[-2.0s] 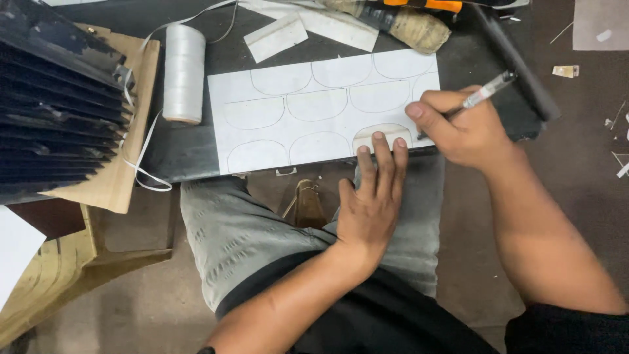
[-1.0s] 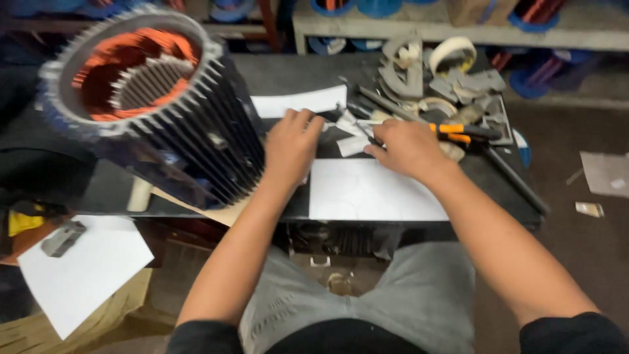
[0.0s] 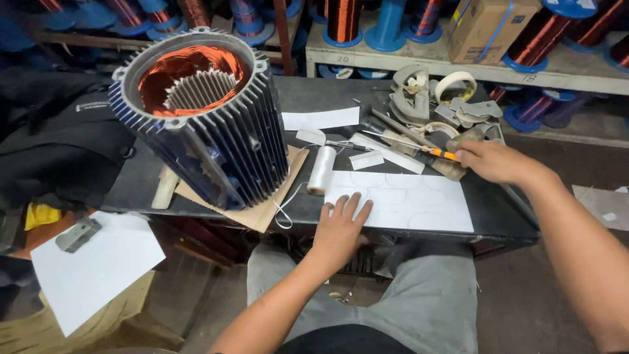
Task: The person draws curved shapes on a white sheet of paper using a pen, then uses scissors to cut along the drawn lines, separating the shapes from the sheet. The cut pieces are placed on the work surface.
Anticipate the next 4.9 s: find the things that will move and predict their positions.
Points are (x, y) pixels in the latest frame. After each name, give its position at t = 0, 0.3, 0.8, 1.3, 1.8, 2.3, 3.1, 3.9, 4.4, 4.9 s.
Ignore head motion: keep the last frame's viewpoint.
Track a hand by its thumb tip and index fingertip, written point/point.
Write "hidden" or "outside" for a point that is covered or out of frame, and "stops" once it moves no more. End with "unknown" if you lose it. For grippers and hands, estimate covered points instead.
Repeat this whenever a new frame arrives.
white paper sheet with drawn curves: (398, 202) (420, 244) (375, 230) (365, 228) (366, 221) (362, 219) (363, 230) (365, 233) (364, 235) (371, 243)
orange and black scissors: (434, 150) (437, 160) (436, 166) (451, 165) (562, 229) outside (438, 321) stops
left hand: (360, 230)/(369, 203) (361, 264)/(369, 232) (319, 254)/(302, 220) (308, 241)/(287, 211) (329, 249)/(320, 239) (420, 248)/(420, 250) (420, 254)/(417, 251) (422, 259)/(423, 264) (423, 260)/(425, 269) (429, 270)/(428, 275)
right hand: (459, 154)/(455, 153) (467, 163)/(463, 147) (454, 188)/(460, 141) (457, 199)/(469, 157) (563, 286)/(553, 215) outside/(454, 353) outside/(429, 325) (422, 353)/(428, 326) outside/(429, 327) (421, 347)/(431, 322)

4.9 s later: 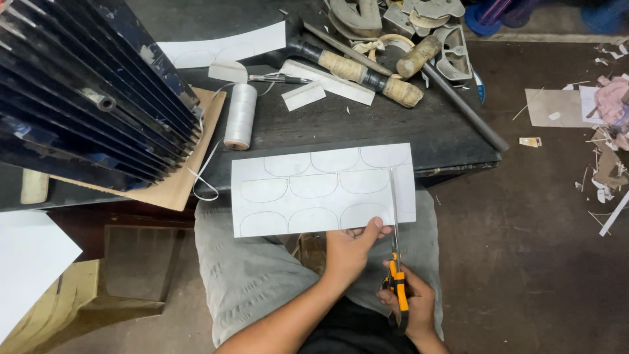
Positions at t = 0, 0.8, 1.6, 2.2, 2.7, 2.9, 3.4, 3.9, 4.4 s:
white paper sheet with drawn curves: (322, 190) (322, 187) (310, 108) (282, 97) (286, 91) (278, 92) (264, 92) (266, 99) (260, 85)
orange and black scissors: (396, 258) (394, 256) (420, 294) (381, 222) (373, 214) (367, 213) (361, 212) (361, 210) (363, 216)
left hand: (380, 218)/(380, 223) (379, 217)/(380, 218) (351, 177)/(330, 133) (292, 143)/(251, 87) (288, 139)/(260, 88) (280, 138)/(248, 87) (277, 142)/(234, 95) (284, 154)/(228, 110) (274, 152)/(224, 96)
right hand: (378, 290)/(388, 262) (378, 285)/(384, 262) (427, 302)/(406, 301) (414, 258)/(367, 235) (386, 256)/(360, 220) (377, 256)/(356, 219) (363, 256)/(349, 218) (362, 256)/(351, 214) (361, 261)/(351, 221)

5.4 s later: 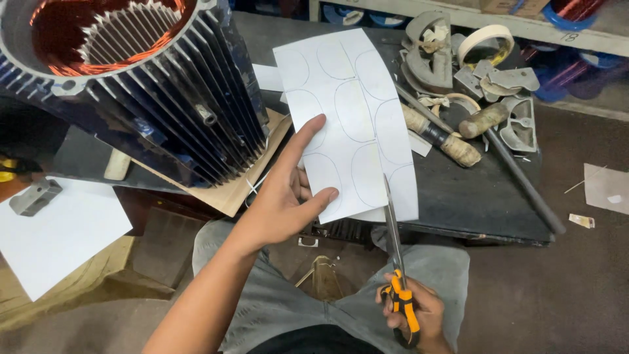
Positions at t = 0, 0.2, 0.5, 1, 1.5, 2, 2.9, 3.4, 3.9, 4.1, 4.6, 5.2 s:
white paper sheet with drawn curves: (346, 126) (348, 127) (352, 131) (351, 138) (359, 117) (356, 116) (370, 132) (385, 137) (383, 157) (378, 158) (379, 156) (388, 172)
orange and black scissors: (398, 273) (397, 273) (397, 268) (395, 265) (399, 266) (395, 260) (398, 261) (395, 274) (402, 282) (401, 282) (403, 284) (408, 268)
left hand: (333, 190)/(321, 119) (336, 191)/(321, 119) (340, 199)/(332, 127) (339, 201)/(330, 127) (357, 185)/(345, 111) (356, 188)/(342, 113) (369, 211)/(356, 130) (376, 184)/(360, 114) (382, 208)/(367, 141) (378, 208)/(362, 140) (377, 210)/(363, 142) (384, 219)/(373, 145)
right hand: (401, 296)/(387, 275) (402, 289)/(386, 273) (389, 316)/(389, 266) (382, 305)/(391, 265) (388, 311)/(391, 262) (382, 302)/(390, 258) (381, 304)/(394, 258) (379, 297)/(388, 261) (390, 308)/(393, 264) (385, 302)/(392, 259) (387, 309)/(389, 261) (384, 290)/(403, 244)

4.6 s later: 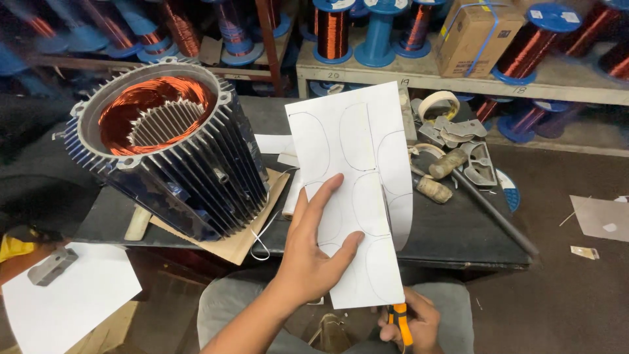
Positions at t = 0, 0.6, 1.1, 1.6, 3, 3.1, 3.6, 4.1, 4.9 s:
white paper sheet with drawn curves: (352, 192) (359, 203) (373, 219) (372, 218) (365, 188) (370, 192) (346, 174) (309, 181) (308, 199)
orange and black scissors: (397, 311) (403, 298) (406, 273) (403, 222) (401, 211) (401, 210) (394, 182) (420, 198) (449, 253)
left hand: (357, 235)/(339, 183) (361, 240)/(346, 184) (373, 255)/(361, 198) (374, 252)/(362, 195) (367, 216)/(360, 163) (369, 218)/(363, 165) (349, 200)/(342, 154) (306, 175)/(298, 137) (371, 215)/(354, 185)
right hand: (384, 335)/(383, 292) (383, 322)/(396, 277) (391, 286)/(397, 266) (388, 285)/(394, 263) (377, 233)/(384, 214) (380, 225)/(386, 207) (375, 210)/(387, 190) (409, 217)/(415, 201) (437, 278)/(449, 254)

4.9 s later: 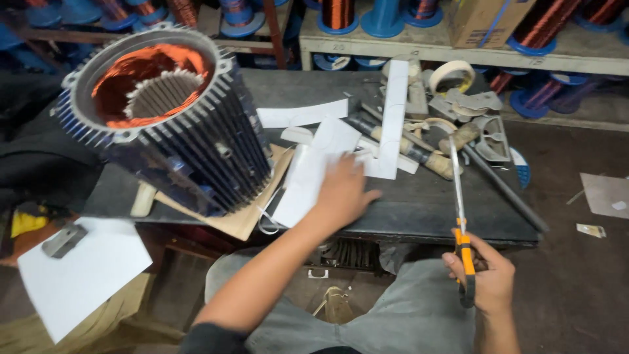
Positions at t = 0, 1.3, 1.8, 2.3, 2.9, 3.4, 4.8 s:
white paper sheet with drawn curves: (313, 172) (313, 172) (313, 172) (313, 172) (313, 172) (313, 172) (322, 139)
orange and black scissors: (462, 231) (466, 223) (428, 197) (403, 193) (403, 193) (403, 193) (437, 192)
L-shaped white paper strip: (390, 143) (427, 203) (394, 205) (389, 195) stops
left hand: (381, 192)/(364, 161) (387, 214)/(389, 195) (394, 244)/(377, 217) (340, 310)/(343, 289) outside/(422, 349) outside (319, 170)/(311, 133)
right hand: (446, 255)/(460, 232) (471, 265)/(478, 228) (435, 210)/(418, 184) unknown

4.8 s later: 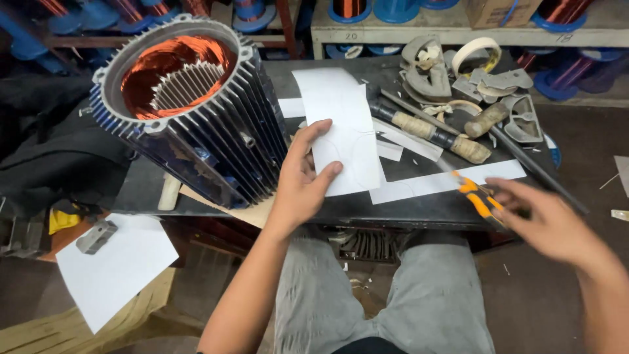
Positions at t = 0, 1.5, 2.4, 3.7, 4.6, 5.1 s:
white paper sheet with drawn curves: (339, 130) (400, 73) (415, 74) (432, 113) (428, 129) (424, 136)
orange and black scissors: (462, 181) (421, 223) (421, 219) (426, 213) (427, 204) (427, 186)
left hand: (338, 162)/(328, 124) (400, 166)/(387, 98) (401, 151)/(391, 79) (416, 127)/(421, 59) (419, 144)/(426, 80) (417, 149)/(423, 90)
right hand: (494, 216)/(485, 183) (409, 269)/(407, 230) (399, 259)/(404, 227) (402, 239)/(407, 225) (403, 228)/(412, 225) (404, 214)/(411, 205)

